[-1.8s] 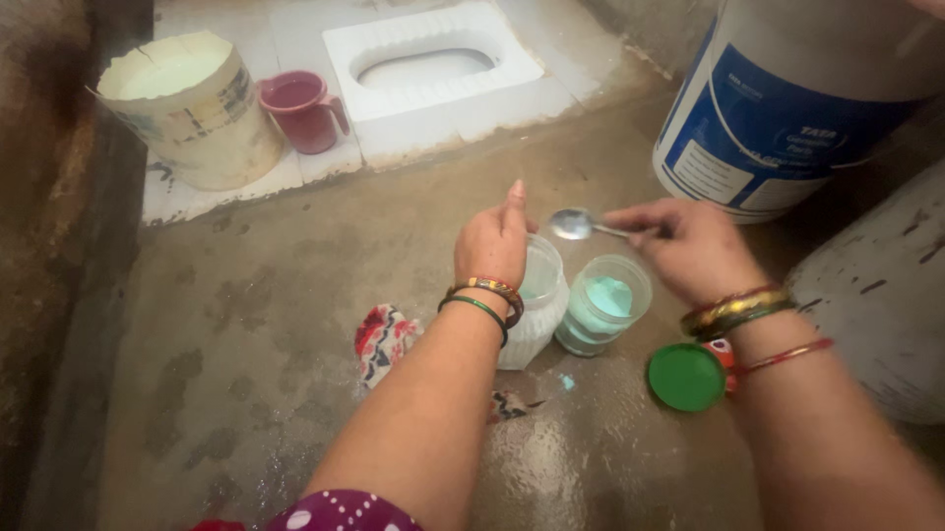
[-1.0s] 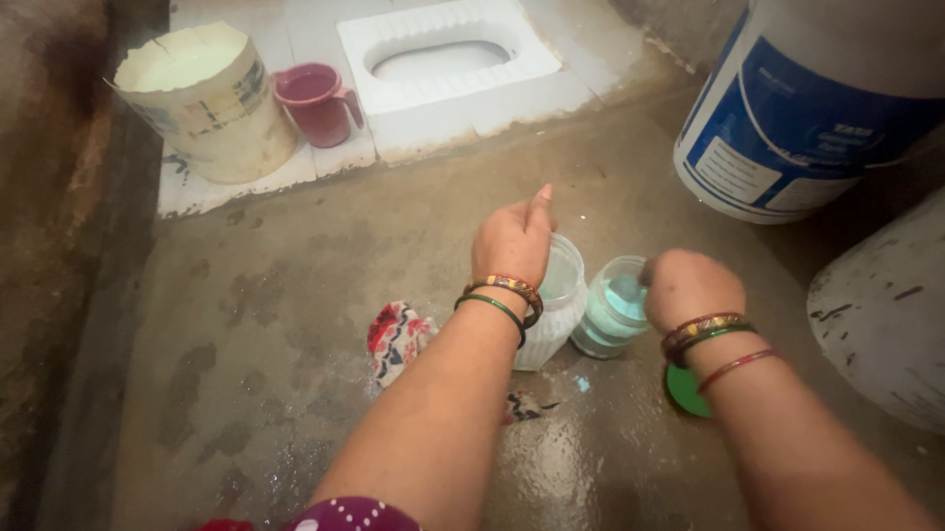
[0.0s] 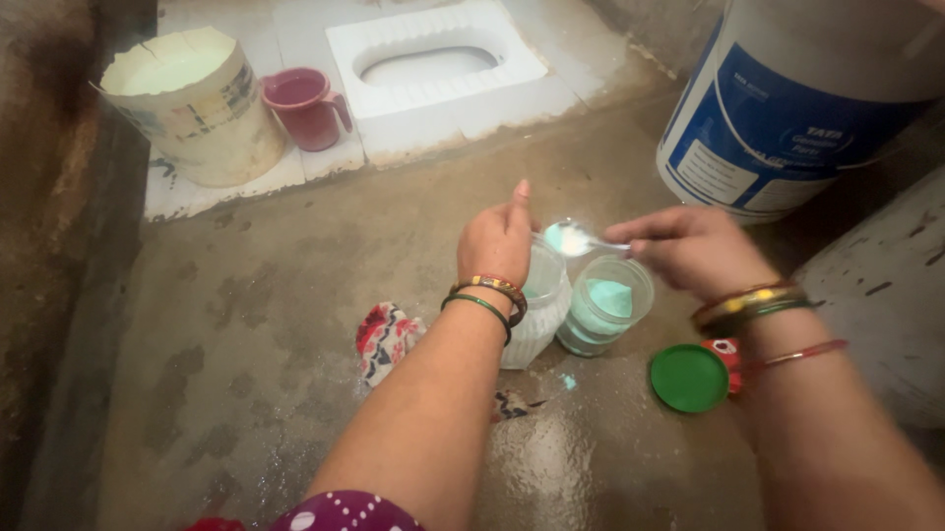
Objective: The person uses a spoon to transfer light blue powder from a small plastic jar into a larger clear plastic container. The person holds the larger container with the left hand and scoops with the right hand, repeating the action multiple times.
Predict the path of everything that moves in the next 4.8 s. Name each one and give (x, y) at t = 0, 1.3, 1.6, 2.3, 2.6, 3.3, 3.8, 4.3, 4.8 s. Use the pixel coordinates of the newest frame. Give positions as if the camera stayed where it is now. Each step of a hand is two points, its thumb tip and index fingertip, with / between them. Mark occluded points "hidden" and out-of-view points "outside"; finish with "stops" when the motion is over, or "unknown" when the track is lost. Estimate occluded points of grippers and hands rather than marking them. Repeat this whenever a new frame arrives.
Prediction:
metal spoon: (588, 242) (616, 294) (626, 265) (634, 271) (637, 277) (643, 288) (641, 285) (639, 281) (571, 251)
left hand: (523, 186)/(533, 230) (529, 199)/(527, 225) (526, 192)/(530, 226) (548, 223)/(532, 243) (548, 221)/(530, 241) (546, 225)/(528, 238) (549, 224)/(532, 240) (547, 222)/(531, 237) (525, 186)/(532, 232)
right hand: (635, 252)/(617, 237) (647, 292)/(630, 288) (671, 264)/(652, 259) (666, 261)/(652, 255) (613, 301)/(610, 299) (685, 283)/(670, 277) (627, 309)/(609, 304) (678, 286)/(660, 274) (606, 263)/(587, 245)

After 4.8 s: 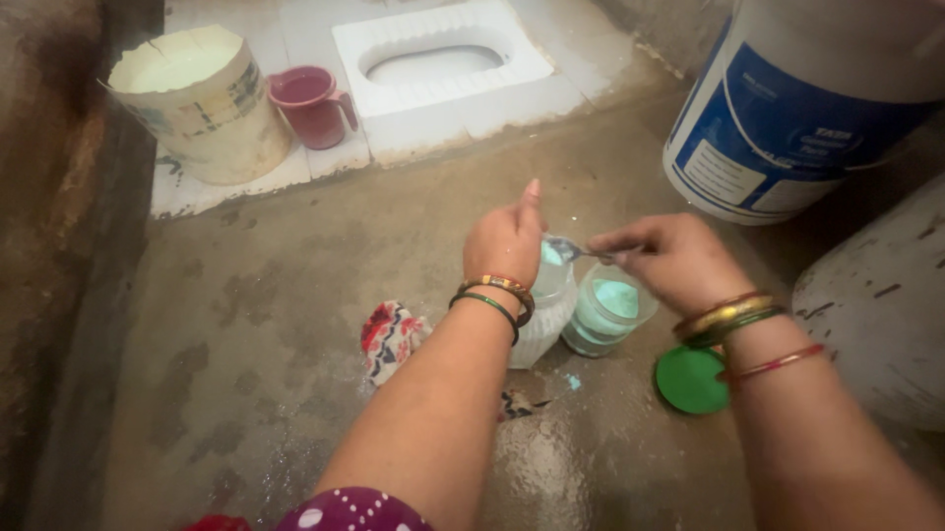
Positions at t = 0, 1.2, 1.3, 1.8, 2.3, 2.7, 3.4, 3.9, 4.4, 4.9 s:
metal spoon: (579, 251) (622, 211) (614, 215) (614, 230) (587, 272) (677, 282) (648, 280) (665, 229) hidden hidden
large ribbed clear plastic jar: (543, 304) (542, 308) (559, 336) (559, 343) (543, 309) (555, 319) (555, 296) (568, 298) (541, 290) (539, 293)
left hand: (534, 185)/(539, 231) (528, 248)/(527, 254) (565, 281)/(569, 282) (541, 397)/(541, 284) (549, 319)/(518, 246) (571, 363)/(555, 269) (583, 330)/(547, 245) (576, 345)/(566, 249) (580, 344)/(577, 251) (584, 351)/(591, 259)
right hand: (614, 263)/(595, 245) (671, 214)/(668, 202) (670, 214)/(669, 200) (664, 226)/(655, 215) (627, 264)/(622, 253) (713, 274)/(704, 266) (681, 276)/(671, 267) (716, 234)/(697, 225) (582, 310)/(560, 295) (580, 321)/(569, 306)

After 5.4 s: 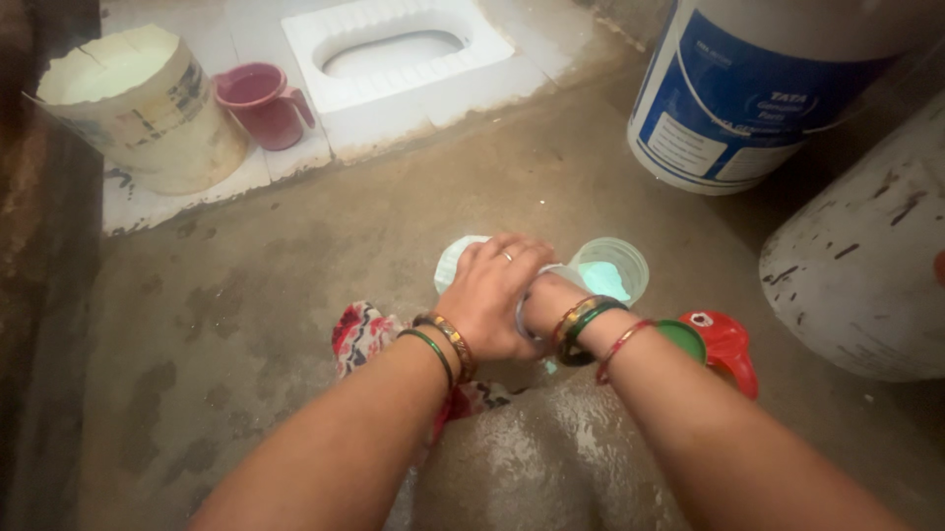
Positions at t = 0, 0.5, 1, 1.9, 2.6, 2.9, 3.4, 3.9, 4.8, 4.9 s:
metal spoon: hidden (540, 266) hidden hidden hidden (524, 273) (551, 256) (609, 264) (624, 282) (624, 282)
large ribbed clear plastic jar: (495, 285) (494, 281) (503, 292) (501, 287) (515, 288) (514, 292) (509, 279) (509, 302) (499, 293) (494, 284)
white plastic scoop: hidden hidden hidden hidden hidden (497, 309) (497, 309) (497, 309) (515, 272) (517, 269)
left hand: (548, 345)/(550, 252) (500, 327)/(488, 231) (520, 336)/(521, 246) (525, 350)/(551, 260) (515, 333)/(533, 245) (509, 337)/(519, 243) (508, 324)/(498, 229) (493, 348)/(506, 255) (512, 357)/(551, 271) (516, 341)/(536, 252)
right hand: (510, 315)/(502, 305) (585, 252)/(571, 241) (512, 308)/(504, 302) (509, 341)/(502, 317) (525, 322)/(518, 317) (585, 262)/(539, 259) (624, 255)/(591, 242) (631, 277)/(609, 273) (500, 338)/(485, 311) (501, 330)/(486, 302)

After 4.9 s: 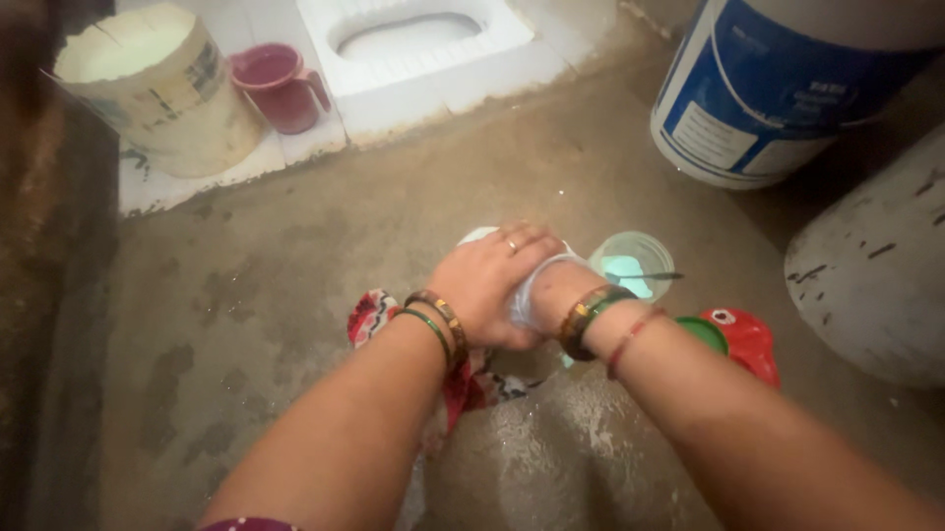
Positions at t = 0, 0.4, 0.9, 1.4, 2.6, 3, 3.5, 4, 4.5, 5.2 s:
metal spoon: (642, 276) (642, 276) (642, 276) (642, 276) (642, 276) (642, 276) (628, 272) (641, 265) (596, 220) (631, 262)
large ribbed clear plastic jar: (515, 276) (530, 263) (529, 264) (527, 265) (509, 265) (512, 258) (522, 279) stops
white plastic scoop: (546, 261) (553, 247) (560, 264) (561, 262) (717, 338) (685, 370) stops
left hand: (536, 334)/(560, 244) (529, 306)/(517, 207) (535, 306)/(509, 208) (534, 307)/(504, 210) (530, 296)/(474, 206) (532, 282)/(483, 197) (527, 211)/(507, 188) (542, 233)/(524, 205) (491, 179)/(519, 202) (518, 178)/(512, 206)
right hand: (518, 322)/(503, 293) (595, 244)/(585, 234) (612, 257)/(601, 247) (614, 253)/(604, 241) (748, 322)/(745, 329) (741, 261)/(747, 253) (637, 276)/(643, 268) (681, 258)/(684, 258) (656, 218)/(649, 218) (670, 249)/(650, 244)

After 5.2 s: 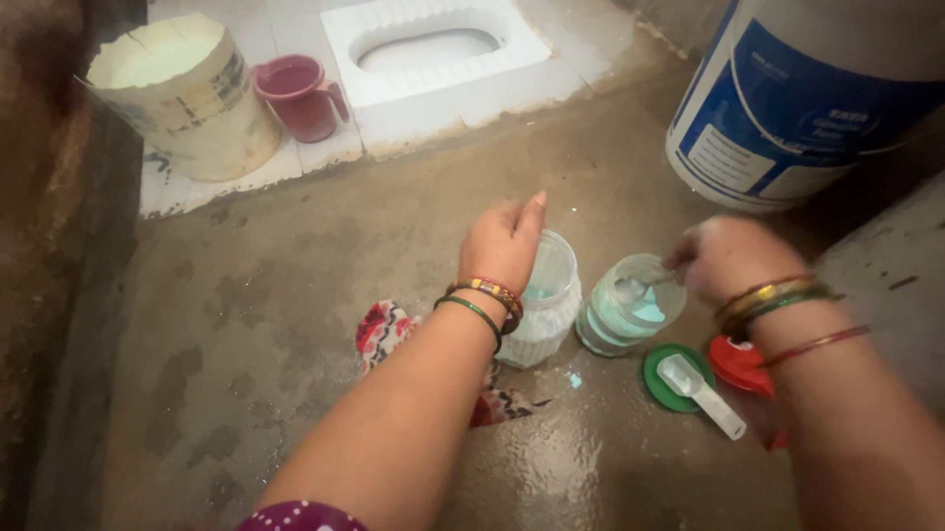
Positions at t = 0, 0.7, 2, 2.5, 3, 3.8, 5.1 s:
metal spoon: (648, 282) (664, 281) (639, 225) (652, 273) (660, 271) (634, 287) (566, 255)
left hand: (542, 196)/(534, 223) (536, 204)/(528, 221) (516, 201)/(524, 219) (517, 207)/(520, 222) stops
right hand: (690, 271)/(668, 265) (729, 273)/(697, 266) (685, 231)/(677, 221) (683, 274)/(687, 264) (701, 280)/(687, 274) (643, 293)/(639, 289) (590, 262)/(580, 252)

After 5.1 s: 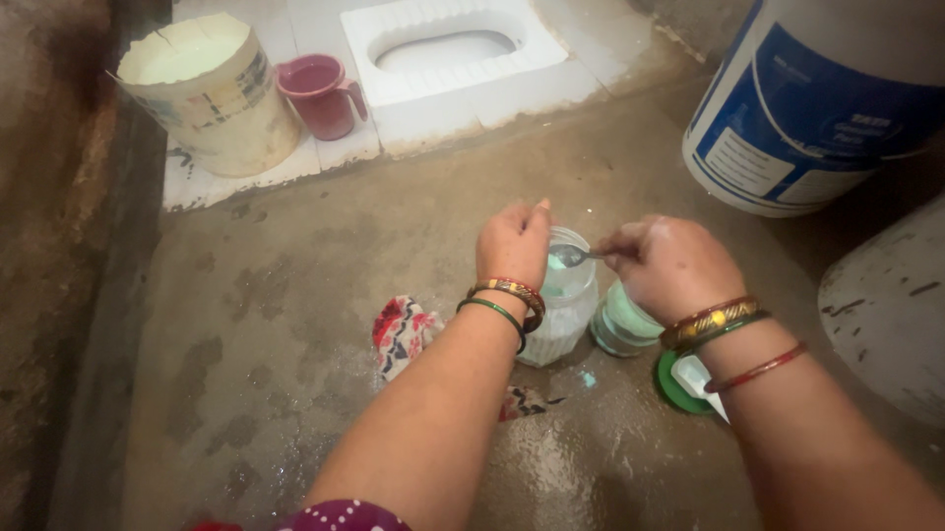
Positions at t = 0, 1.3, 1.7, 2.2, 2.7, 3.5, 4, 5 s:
metal spoon: (585, 255) (649, 292) (651, 303) (678, 290) (637, 244) (580, 249) (659, 277) (679, 287)
right hand: (612, 262)/(601, 251) (662, 304)/(649, 301) (675, 300)/(661, 293) (716, 300)/(703, 291) (678, 250)/(661, 243) (612, 260)/(600, 246) (689, 282)/(675, 271) (714, 284)/(700, 281)

